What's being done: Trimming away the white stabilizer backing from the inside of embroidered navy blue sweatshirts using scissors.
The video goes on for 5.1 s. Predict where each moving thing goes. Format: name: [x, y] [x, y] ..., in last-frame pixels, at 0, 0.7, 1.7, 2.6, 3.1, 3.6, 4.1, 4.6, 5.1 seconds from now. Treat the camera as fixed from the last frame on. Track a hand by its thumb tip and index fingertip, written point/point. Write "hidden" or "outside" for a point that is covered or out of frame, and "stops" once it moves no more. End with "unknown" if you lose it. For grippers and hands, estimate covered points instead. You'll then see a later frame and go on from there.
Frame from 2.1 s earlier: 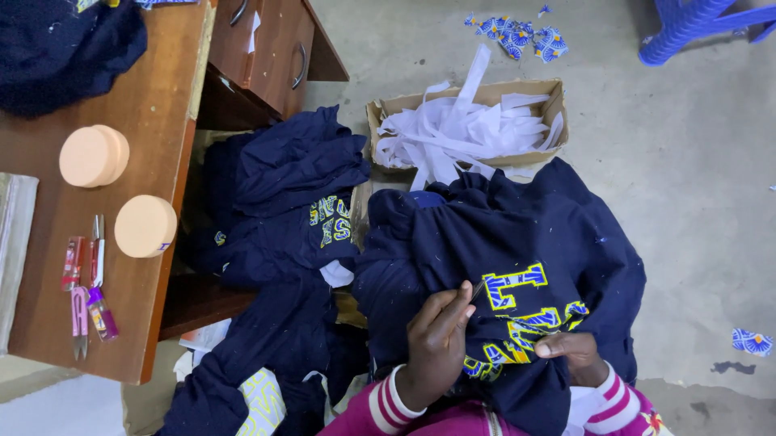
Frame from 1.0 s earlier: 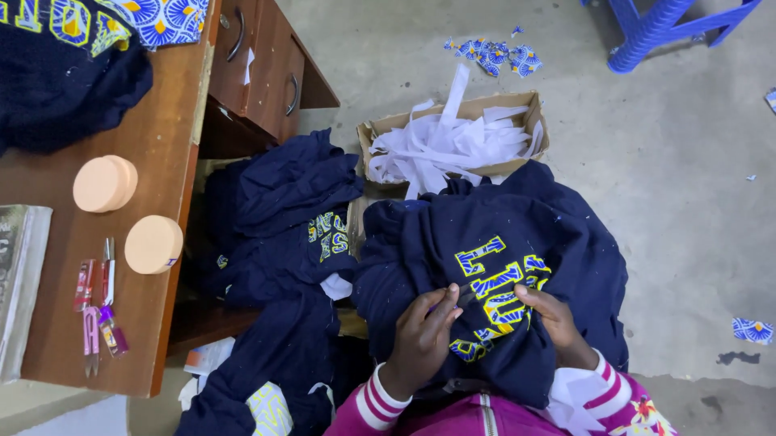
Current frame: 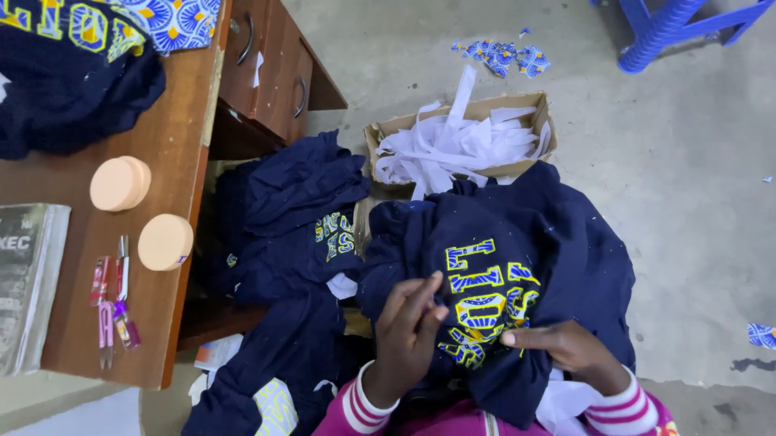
navy sweatshirt with embroidered letters and white backing: [500, 286] [492, 276] [500, 271] [499, 268] [502, 273] stops
purple-handled thread snips: [434, 304] hidden [479, 274] [484, 282] [510, 289] [506, 284] [501, 283] [503, 278] [495, 273]
left hand: [440, 310]/[438, 278] [475, 338]/[498, 333] [487, 287]/[466, 250] [489, 294]/[476, 261] [508, 298]/[505, 270] [501, 294]/[499, 266] [494, 292]/[497, 266] [494, 288]/[499, 262] [493, 282]/[492, 254]
right hand: [518, 348]/[502, 328] [518, 311]/[502, 295] [513, 321]/[507, 294] [529, 288]/[517, 272] [526, 297]/[518, 281] [521, 290]/[524, 268] [521, 294]/[524, 269] [522, 293]/[524, 266] [519, 305]/[517, 274]

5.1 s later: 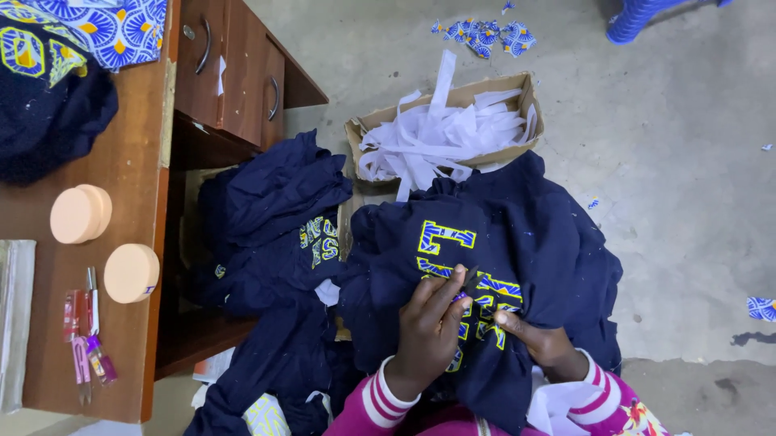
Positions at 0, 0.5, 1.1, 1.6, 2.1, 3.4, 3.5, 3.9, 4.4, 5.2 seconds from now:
navy sweatshirt with embroidered letters and white backing: [483, 281] [484, 282] [487, 275] [489, 276] [484, 272] [452, 322] [440, 328] [422, 347] [420, 344] [445, 316]
purple-handled thread snips: [466, 288] [466, 290] [479, 286] [487, 285] [440, 300] [373, 328] [327, 306] [307, 327] [292, 277] [439, 407]
left hand: [465, 297]/[461, 268] [463, 299]/[463, 269] [468, 295]/[473, 265] [476, 293]/[488, 269] [479, 314]/[465, 284] [393, 326]/[399, 315] [347, 305]/[354, 292] [316, 314]/[321, 291] [314, 278]/[317, 283] [430, 384]/[419, 390]
right hand: [498, 312]/[497, 279] [500, 312]/[499, 280] [498, 302]/[508, 275] [499, 298]/[510, 278] [534, 276]/[499, 271] [466, 299]/[474, 311] [477, 306]/[480, 314] [467, 301]/[458, 290] [441, 359]/[426, 357] [456, 105]/[485, 117]

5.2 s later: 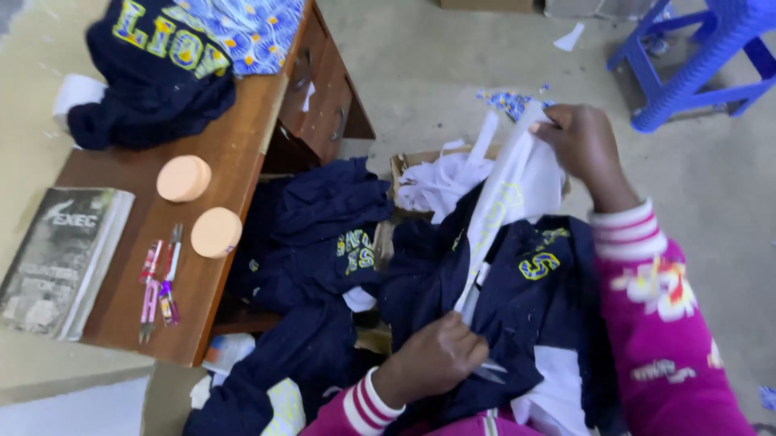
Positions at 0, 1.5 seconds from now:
purple-handled thread snips: [485, 368] [384, 251]
left hand: [479, 348]/[467, 353] [412, 251]/[400, 268]
right hand: [530, 135]/[552, 148] [468, 271]/[468, 235]

